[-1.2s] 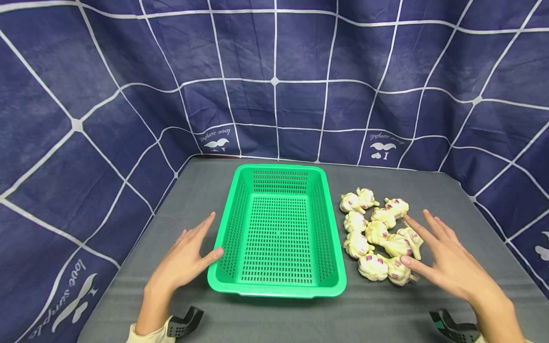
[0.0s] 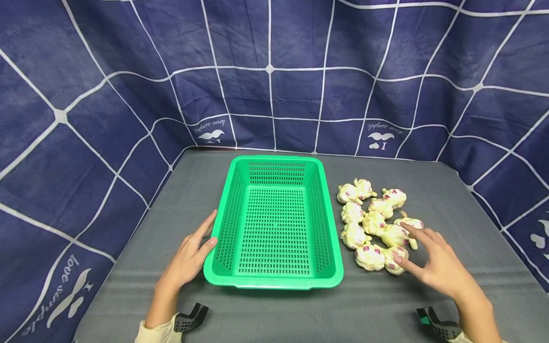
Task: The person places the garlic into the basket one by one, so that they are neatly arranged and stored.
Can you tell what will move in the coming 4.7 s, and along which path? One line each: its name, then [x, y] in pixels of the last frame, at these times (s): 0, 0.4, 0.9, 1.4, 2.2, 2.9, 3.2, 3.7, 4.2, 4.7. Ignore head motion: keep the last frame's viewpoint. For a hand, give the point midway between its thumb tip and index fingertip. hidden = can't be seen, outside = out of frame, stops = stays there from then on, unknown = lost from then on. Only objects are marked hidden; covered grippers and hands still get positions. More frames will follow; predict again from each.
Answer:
white garlic bulb with purple marks: [395, 261] [395, 261] [396, 259] [397, 260] [408, 262] [413, 248] [407, 244] [402, 236] [388, 228] [367, 221]
right hand: [397, 245] [393, 257] [391, 262] [392, 262] [407, 264] [417, 256] [412, 249] [404, 240] [390, 233] [372, 229]

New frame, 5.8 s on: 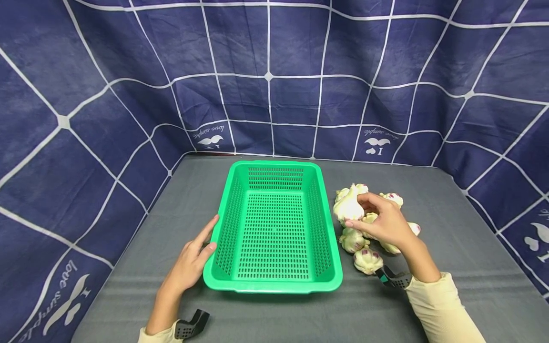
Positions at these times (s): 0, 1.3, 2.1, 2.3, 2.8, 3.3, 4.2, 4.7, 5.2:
white garlic bulb with purple marks: [348, 209] [319, 198] [304, 191] [302, 188] [294, 181] [282, 184] [270, 189] [262, 187] [261, 189]
right hand: [352, 216] [319, 204] [303, 196] [302, 193] [292, 186] [280, 190] [265, 193] [257, 190] [257, 195]

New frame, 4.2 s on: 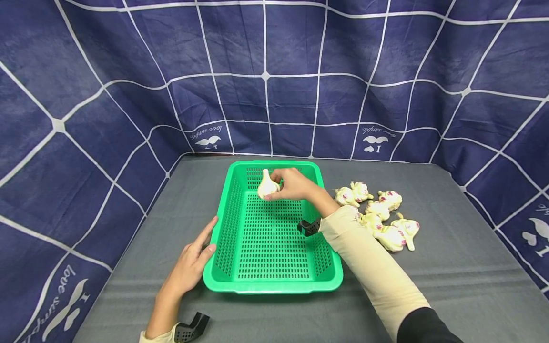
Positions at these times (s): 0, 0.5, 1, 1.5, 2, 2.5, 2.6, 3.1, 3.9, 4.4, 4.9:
white garlic bulb with purple marks: [269, 189] [260, 187] [260, 189] [256, 189] [250, 191] stops
right hand: [264, 193] [256, 190] [256, 195] [251, 193] [245, 191] [244, 190] [244, 190] [246, 189] [256, 184] [272, 182] [285, 181]

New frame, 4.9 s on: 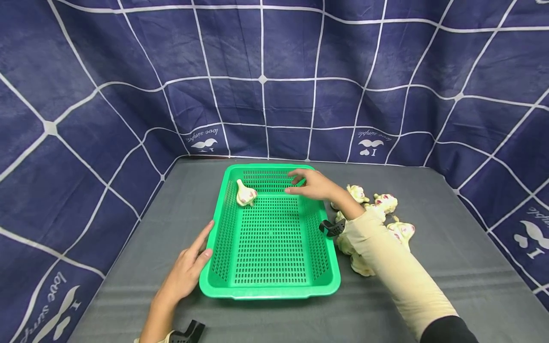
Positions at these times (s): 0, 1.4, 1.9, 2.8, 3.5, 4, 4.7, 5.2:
right hand: [283, 184] [314, 201] [334, 211] [358, 235] [372, 251] [373, 256] [370, 259] [366, 259]

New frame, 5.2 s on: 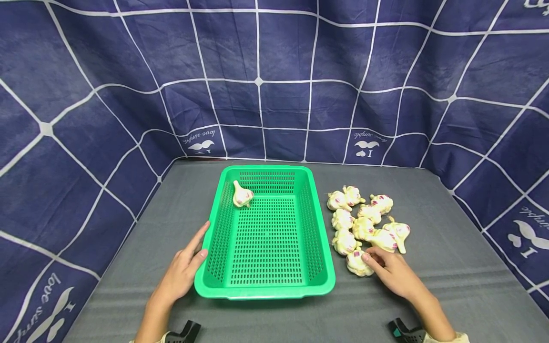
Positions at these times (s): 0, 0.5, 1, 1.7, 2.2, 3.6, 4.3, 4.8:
white garlic bulb with purple marks: [360, 264] [360, 264] [361, 266] [364, 269] [366, 274] [363, 241] [351, 228] [340, 221]
right hand: [361, 259] [360, 259] [361, 264] [364, 265] [368, 271] [368, 243] [354, 233] [344, 224]

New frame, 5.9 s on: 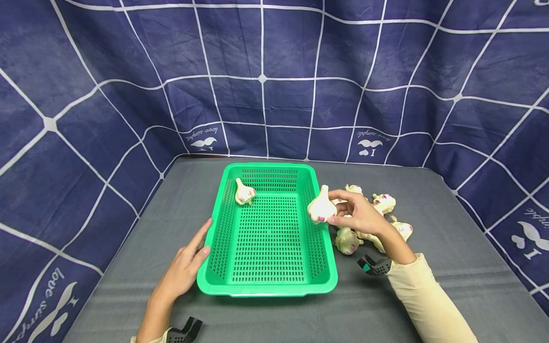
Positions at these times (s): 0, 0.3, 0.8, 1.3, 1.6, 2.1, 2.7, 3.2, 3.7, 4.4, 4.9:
white garlic bulb with purple marks: [322, 209] [316, 204] [309, 199] [300, 196] [295, 193] [287, 184] [277, 178] [270, 183] [271, 190] [267, 194] [266, 193]
right hand: [326, 211] [319, 208] [313, 200] [302, 196] [297, 194] [287, 185] [275, 179] [269, 183] [268, 193] [268, 200] [265, 197]

